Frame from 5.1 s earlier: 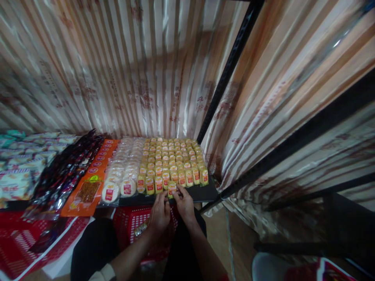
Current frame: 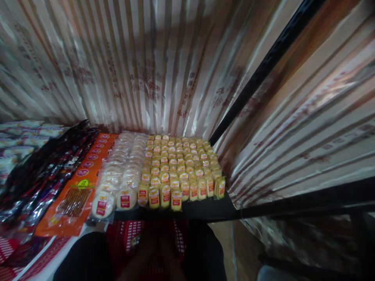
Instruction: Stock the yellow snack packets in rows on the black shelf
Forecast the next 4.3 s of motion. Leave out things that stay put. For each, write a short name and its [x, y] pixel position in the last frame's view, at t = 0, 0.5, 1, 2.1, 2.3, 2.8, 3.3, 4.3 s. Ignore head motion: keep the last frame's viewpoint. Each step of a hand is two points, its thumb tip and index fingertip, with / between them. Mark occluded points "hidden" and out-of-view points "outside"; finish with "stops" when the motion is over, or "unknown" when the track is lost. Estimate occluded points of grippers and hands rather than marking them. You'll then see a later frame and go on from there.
yellow snack packet: hidden [159, 231] [171, 249] [190, 246] [188, 238] [189, 225] [189, 204] [185, 199]

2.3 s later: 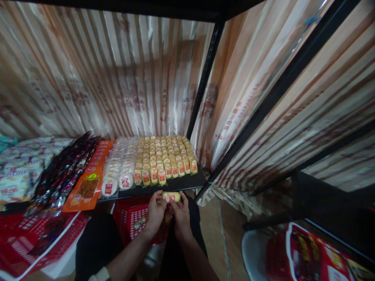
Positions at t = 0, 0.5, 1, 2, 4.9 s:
yellow snack packet: [171, 197] [171, 188] [172, 178] [169, 175] [170, 175]
left hand: [166, 199]/[164, 192] [168, 188]/[170, 179] [164, 187]/[164, 175] [162, 188]/[166, 179] unknown
right hand: [172, 199]/[181, 192] [174, 193]/[175, 184] [172, 181]/[175, 178] [171, 179]/[172, 174] unknown

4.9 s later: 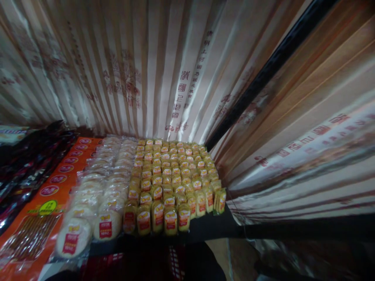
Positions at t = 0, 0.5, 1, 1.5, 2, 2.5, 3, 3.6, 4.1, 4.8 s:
yellow snack packet: hidden hidden [151, 273] outside [201, 268] [204, 233] [198, 220] [195, 218] [193, 216] [193, 215]

